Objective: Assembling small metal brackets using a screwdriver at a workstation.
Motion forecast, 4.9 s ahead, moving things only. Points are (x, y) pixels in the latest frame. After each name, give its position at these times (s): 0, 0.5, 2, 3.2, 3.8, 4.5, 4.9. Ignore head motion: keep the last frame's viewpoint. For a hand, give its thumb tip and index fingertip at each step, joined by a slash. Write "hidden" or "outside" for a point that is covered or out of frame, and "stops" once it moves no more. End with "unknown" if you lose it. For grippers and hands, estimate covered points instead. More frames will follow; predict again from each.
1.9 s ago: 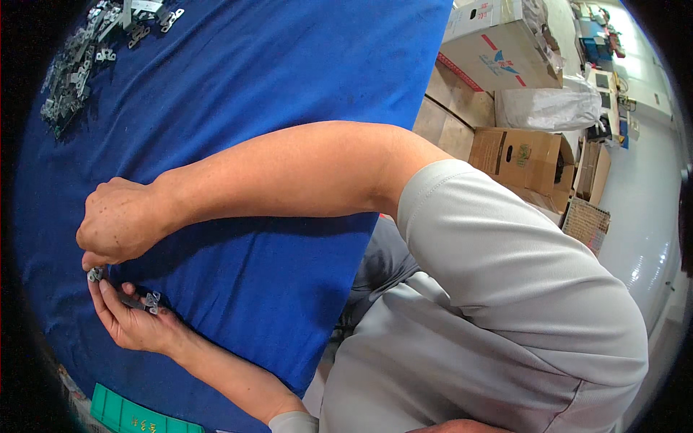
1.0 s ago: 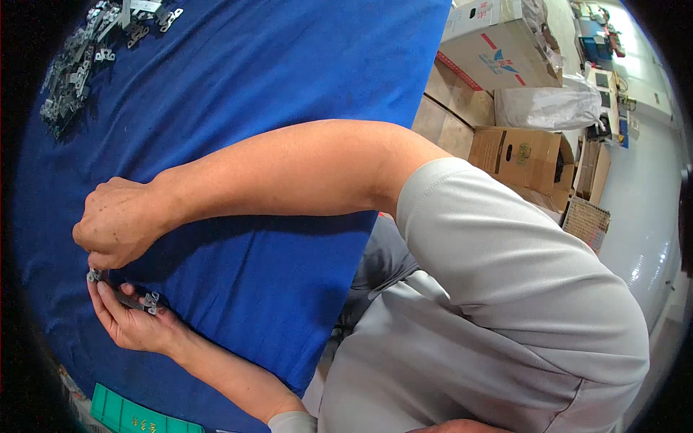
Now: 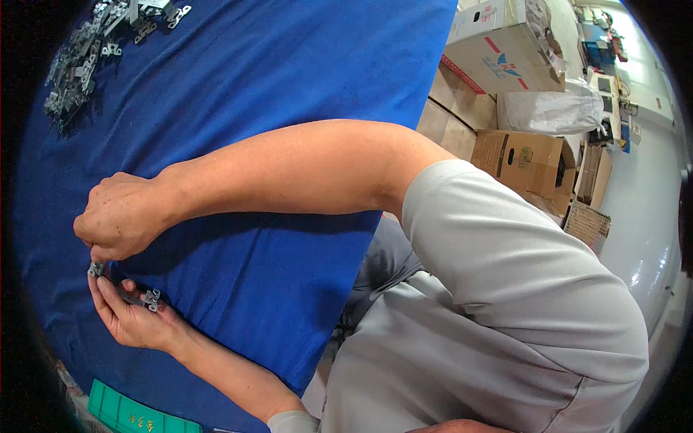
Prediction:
small silver metal bracket: (125, 293) (126, 294) (146, 274) (143, 271) (141, 275) stops
left hand: (99, 279)/(93, 270) (101, 277)/(95, 269) (118, 261)/(107, 252) stops
right hand: (98, 265)/(104, 243) (104, 262)/(105, 244) (112, 250)/(116, 236) stops

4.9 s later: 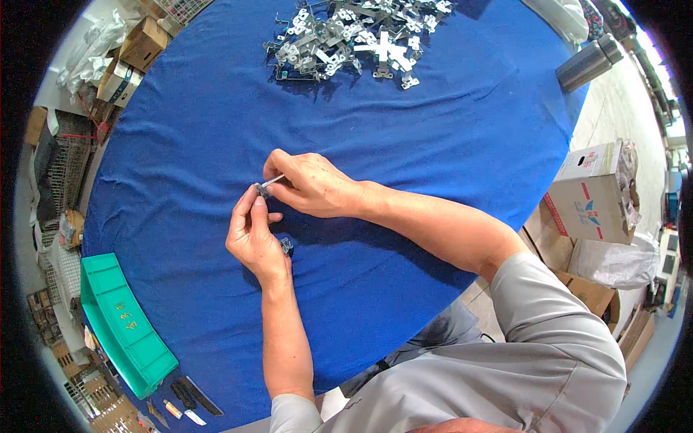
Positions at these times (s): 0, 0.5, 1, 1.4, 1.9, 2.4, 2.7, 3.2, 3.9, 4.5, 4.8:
small silver metal bracket: (271, 223) (271, 224) (271, 224) (272, 222) (274, 222) (270, 224) (268, 225) (270, 224) (274, 226) (252, 196) (265, 215)
thin metal screwdriver: (277, 179) (275, 179) (278, 180) (279, 177) (281, 176) (274, 178) (276, 179) (279, 178) (271, 184) (276, 167) (288, 166)
left hand: (258, 198)/(253, 185) (258, 197)/(254, 185) (259, 198)/(255, 185) (257, 197)/(253, 185) (260, 198)/(258, 184) (256, 200)/(251, 186) (256, 200)/(252, 186) (257, 200)/(253, 186) (263, 195)/(240, 180) (229, 209)/(221, 180) (234, 201)/(235, 180)
right hand: (269, 187)/(276, 175) (268, 189)/(278, 178) (267, 187)/(280, 181) (266, 188)/(278, 180) (267, 188)/(285, 182) (267, 187)/(284, 181) (265, 187)/(283, 182) (269, 186)/(280, 179) (270, 187)/(270, 180) (270, 173)/(277, 169) (281, 174)/(285, 168)

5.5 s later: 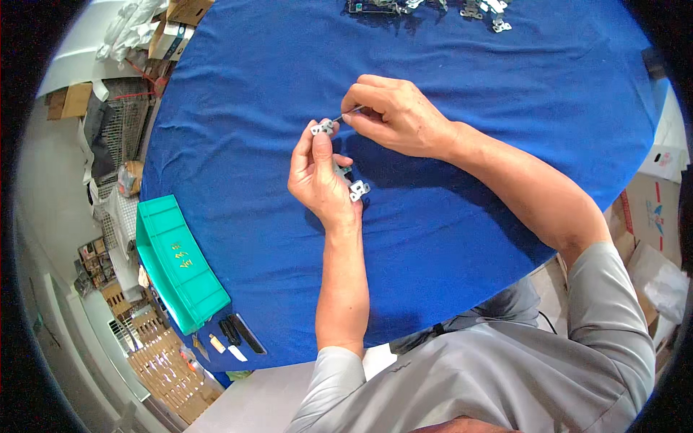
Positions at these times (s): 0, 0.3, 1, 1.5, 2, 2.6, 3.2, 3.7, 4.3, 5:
right hand: (353, 119)/(355, 112) (349, 120)/(351, 112) (344, 111)/(352, 101) (343, 109)/(356, 101) (342, 109)/(360, 103) (346, 107)/(358, 100) (352, 110)/(358, 102) (351, 114)/(354, 105) (349, 114)/(354, 107) (339, 121)/(343, 111)

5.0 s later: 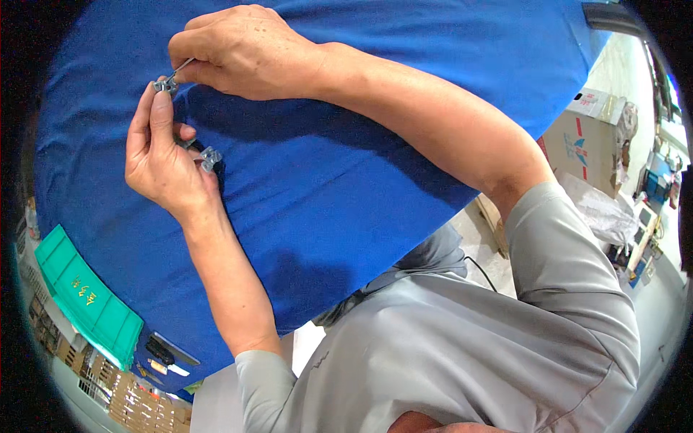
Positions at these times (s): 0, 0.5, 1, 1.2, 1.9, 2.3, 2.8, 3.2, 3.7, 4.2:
thin metal screwdriver: (185, 65) (187, 63) (186, 65) (190, 62) (185, 60) (184, 59) (188, 62) (194, 57) (200, 50) (196, 51)
right hand: (180, 79)/(186, 65) (182, 80)/(192, 66) (186, 66)/(195, 55) (189, 67)/(195, 56) (183, 66)/(199, 54) (181, 63)/(200, 53) (185, 65)/(197, 56) (181, 61)/(206, 51) (175, 58)/(201, 47) (175, 56)/(200, 43)

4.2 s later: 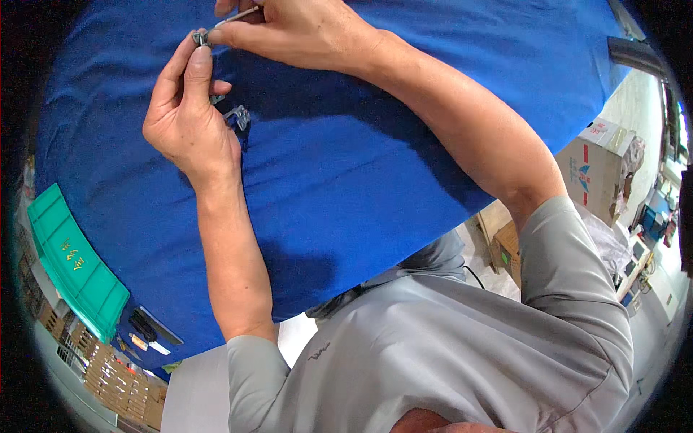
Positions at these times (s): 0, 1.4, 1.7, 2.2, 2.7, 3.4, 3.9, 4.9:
thin metal screwdriver: (238, 16) (241, 24) (243, 22) (241, 22) (239, 23) (238, 25) (228, 31) (232, 30)
left hand: (203, 49)/(192, 35) (208, 53)/(201, 39) (208, 52)/(202, 39) (206, 54)/(201, 41) (207, 54)/(201, 41) (207, 54)/(200, 41) (200, 59)/(196, 46) (196, 61)/(193, 48)
right hand: (217, 17)/(243, 10) (229, 35)/(236, 21) (225, 33)/(239, 23) (227, 38)/(241, 24) (220, 35)/(242, 24) (223, 41)/(243, 28) (219, 46)/(231, 30) (210, 44)/(235, 32)

